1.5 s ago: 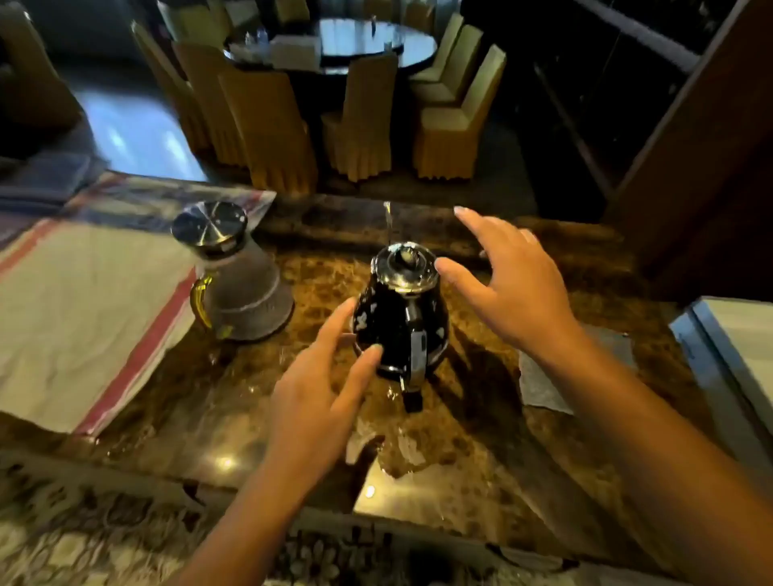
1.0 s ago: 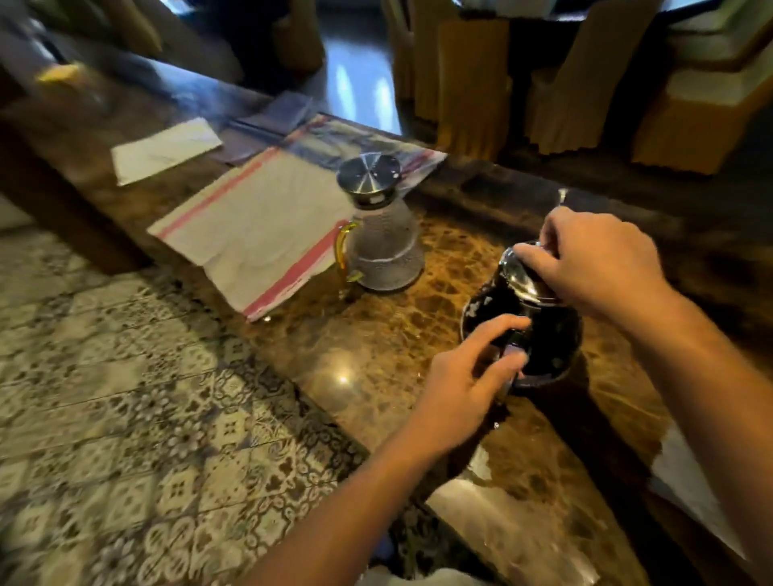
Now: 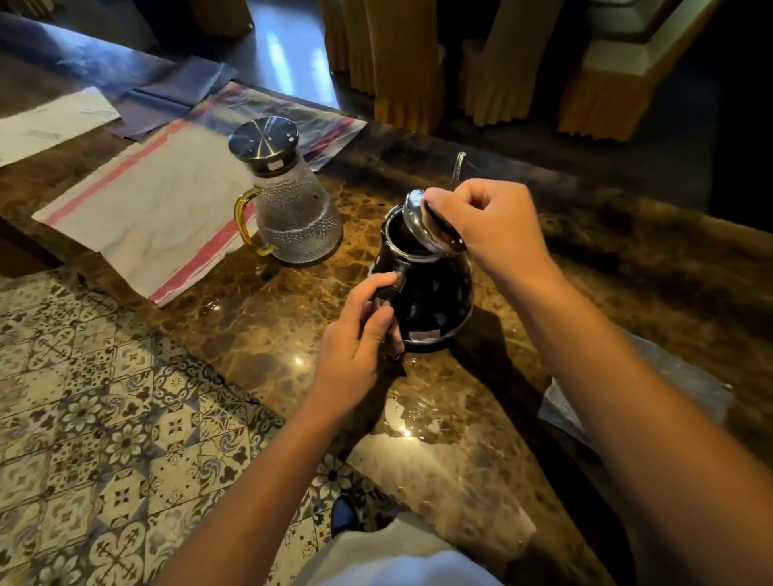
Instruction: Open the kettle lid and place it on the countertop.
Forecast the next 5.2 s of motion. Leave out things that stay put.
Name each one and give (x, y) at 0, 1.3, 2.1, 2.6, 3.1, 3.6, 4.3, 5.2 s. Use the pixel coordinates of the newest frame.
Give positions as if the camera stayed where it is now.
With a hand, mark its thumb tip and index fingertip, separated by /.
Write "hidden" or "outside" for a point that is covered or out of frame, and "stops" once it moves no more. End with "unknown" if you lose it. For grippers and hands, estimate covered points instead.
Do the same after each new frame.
black gooseneck kettle: (425, 285) (420, 281) (409, 278) stops
chrome kettle lid with black knob: (431, 222) (452, 408) stops
textured glass pitcher with yellow handle: (292, 211) (292, 211) (292, 211) (289, 220) (285, 216) (284, 195) (286, 193) (290, 194)
flat round steel pitcher lid: (263, 140) (263, 140) (263, 140) (257, 142) (267, 141) (297, 87) (302, 360) (292, 355)
left hand: (384, 305)/(391, 272) (385, 307)/(390, 273) (239, 239)/(217, 200) (235, 210)/(243, 191) (237, 209)/(243, 190) (237, 209)/(239, 188) (239, 210)/(242, 189) (240, 211)/(247, 193)
right hand: (429, 191)/(451, 231) (451, 389)/(455, 421) (325, 194)/(330, 140) (220, 151)/(235, 112) (226, 150)/(251, 115) (255, 81)/(279, 68) (263, 347)/(295, 316) (243, 347)/(288, 315)

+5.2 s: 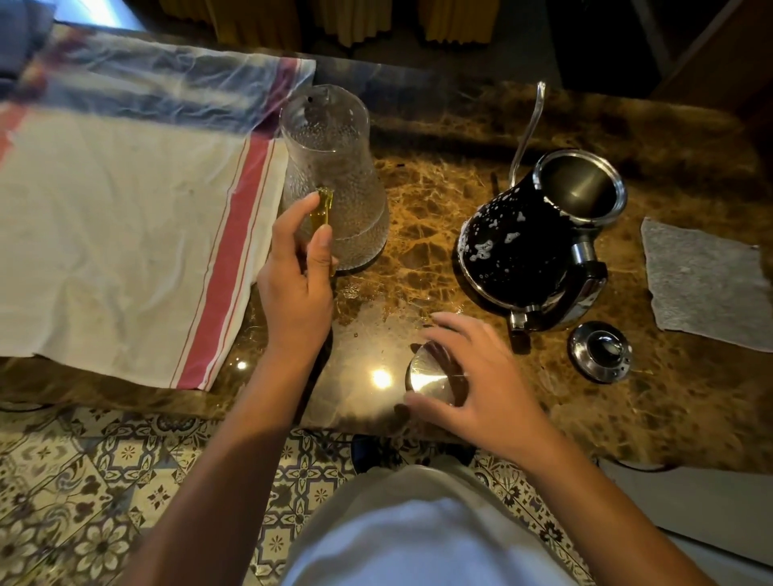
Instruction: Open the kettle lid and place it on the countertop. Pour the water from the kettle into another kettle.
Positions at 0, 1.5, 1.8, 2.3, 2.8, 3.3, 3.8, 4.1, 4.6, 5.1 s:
black gooseneck kettle: (537, 242) (482, 208) stops
textured glass pitcher with yellow handle: (337, 184) (331, 184) (342, 181) (374, 156) (387, 160) (384, 158) (377, 149) (374, 142) (373, 136) (380, 130)
left hand: (316, 228)/(303, 198) (299, 181)/(312, 217) (310, 119)/(302, 162) (376, 52)/(323, 104) (425, 66)/(370, 102) (432, 76)/(369, 96) (456, 57)/(383, 67) (471, 55)/(399, 54) (482, 55)/(397, 53) (500, 58)/(406, 51)
right hand: (405, 394)/(415, 334) (525, 206)/(509, 249) (527, 204)/(515, 252) (524, 207)/(511, 254) (527, 206)/(521, 257) stops

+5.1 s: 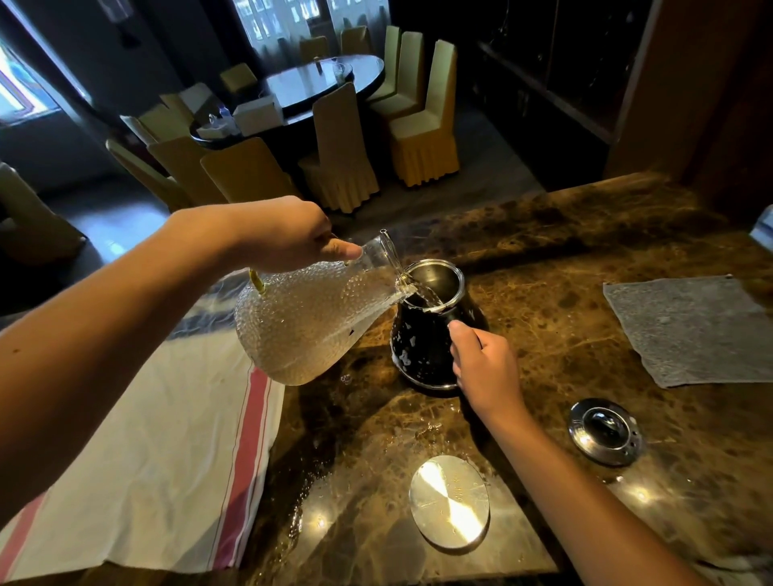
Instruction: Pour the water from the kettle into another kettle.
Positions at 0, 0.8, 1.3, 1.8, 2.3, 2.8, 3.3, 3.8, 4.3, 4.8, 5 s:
black gooseneck kettle: (431, 329) (431, 329) (432, 328) (431, 328) (431, 328) (431, 329) (431, 329) (425, 332) (415, 335) stops
textured glass pitcher with yellow handle: (318, 312) (318, 312) (318, 311) (318, 310) (318, 308) (319, 306) (323, 309) (326, 325) (297, 338) (314, 344) (314, 343)
left hand: (363, 257)/(318, 262) (367, 256)/(317, 260) (369, 258)/(317, 258) (376, 250)/(313, 259) (383, 249)/(313, 253) (383, 244)/(318, 247) (381, 242)/(321, 255) (332, 266)/(303, 302) (256, 313)/(269, 355) (268, 333)/(293, 370) (279, 340)/(297, 378)

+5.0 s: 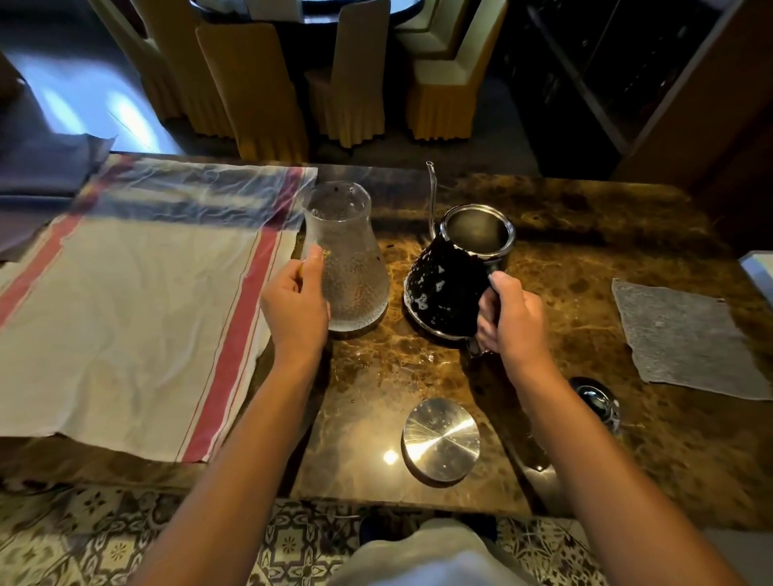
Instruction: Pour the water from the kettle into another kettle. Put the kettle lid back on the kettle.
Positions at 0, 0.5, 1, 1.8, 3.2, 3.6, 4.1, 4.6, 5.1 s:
black gooseneck kettle: (457, 275) (474, 281) (503, 274) (503, 274) (503, 274) (503, 274) (503, 274) (503, 274) (522, 276)
textured glass pitcher with yellow handle: (345, 260) (342, 262) (336, 263) (335, 265) (341, 278) (344, 288) (350, 278) stops
flat round steel pitcher lid: (441, 439) (441, 439) (441, 439) (401, 247) (317, 216) (314, 212) (332, 208) stops
left hand: (310, 245)/(317, 292) (323, 265)/(338, 304) (324, 266)/(336, 313) (324, 266)/(331, 313) (326, 259)/(326, 312) (314, 266)/(333, 304) (323, 263)/(307, 276) (532, 303)/(517, 283) (539, 305)/(531, 272)
right hand: (493, 274)/(490, 318) (529, 273)/(524, 309) (518, 324)/(537, 312) (365, 270)/(386, 199) (301, 232)/(280, 189) (307, 228)/(295, 196) (524, 248)/(504, 215) (592, 387)/(608, 378) (577, 401)/(611, 402)

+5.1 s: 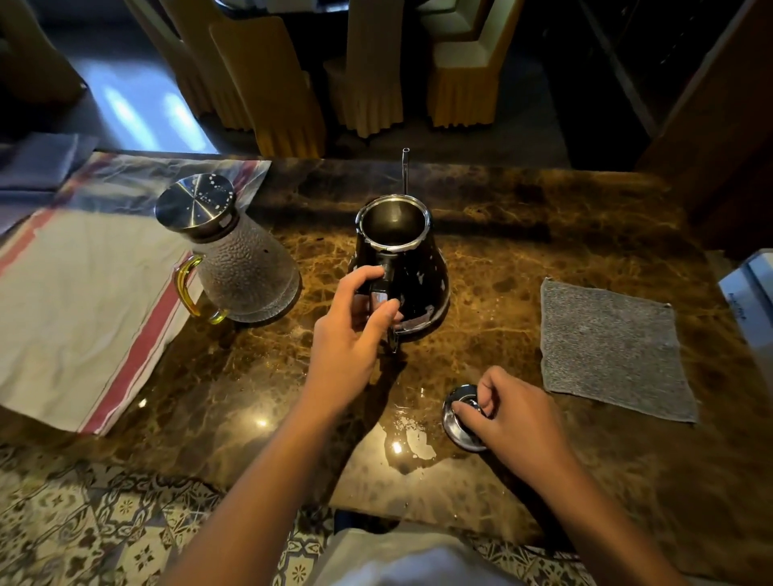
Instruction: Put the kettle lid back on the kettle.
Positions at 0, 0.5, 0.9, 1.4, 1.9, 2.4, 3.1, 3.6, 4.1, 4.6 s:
black gooseneck kettle: (400, 272) (396, 273) (396, 273) (394, 280) (389, 278) (390, 281) (392, 279) (394, 285) (394, 285) (379, 277)
chrome kettle lid with black knob: (469, 417) (469, 418) (476, 343) (399, 202) (391, 219) (388, 225) (387, 225) (392, 224) (401, 224) (401, 224)
left hand: (389, 303)/(381, 268) (385, 301)/(387, 271) (380, 304)/(381, 271) (382, 303)/(379, 270) (381, 302)/(381, 270) (381, 300)/(380, 270) (381, 302)/(379, 272) (384, 296)/(383, 268) (383, 221)/(388, 188) (378, 207)/(390, 193)
right hand: (457, 405)/(486, 408) (457, 406)/(488, 421) (470, 327)/(490, 349) (382, 168)/(402, 198) (361, 194)/(390, 212) (360, 199)/(392, 206) (367, 212)/(395, 214) (396, 204)/(407, 201) (390, 305)/(403, 255) (363, 307)/(369, 299)

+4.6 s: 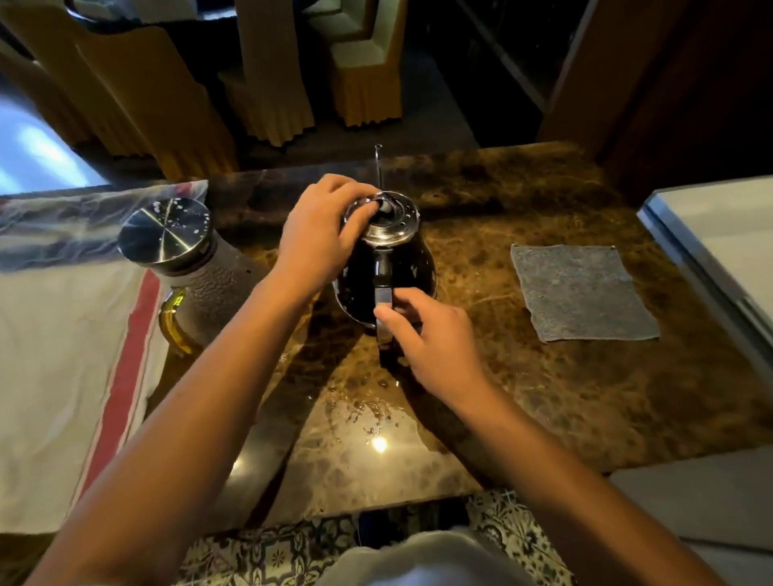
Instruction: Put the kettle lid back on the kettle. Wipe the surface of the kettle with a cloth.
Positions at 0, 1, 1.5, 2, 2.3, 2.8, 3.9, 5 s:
black gooseneck kettle: (385, 272) (411, 274) (413, 271) (403, 294) (403, 294) (403, 294) (392, 275) (393, 273)
small grey cloth: (581, 292) (601, 290) (600, 294) (540, 264) (482, 286) (511, 275) (436, 261) (431, 300)
left hand: (369, 204)/(374, 189) (417, 205)/(394, 193) (432, 215)/(407, 184) (475, 221)/(455, 186) (452, 238)/(447, 229) (445, 217)/(441, 204) (385, 201)/(382, 189) (382, 202)/(379, 198)
right hand: (381, 303)/(379, 295) (537, 282)/(552, 246) (551, 279)/(544, 275) (529, 214)/(510, 217) (476, 256)/(469, 234) (543, 252)/(534, 234) (422, 249)/(420, 264) (411, 311)/(413, 311)

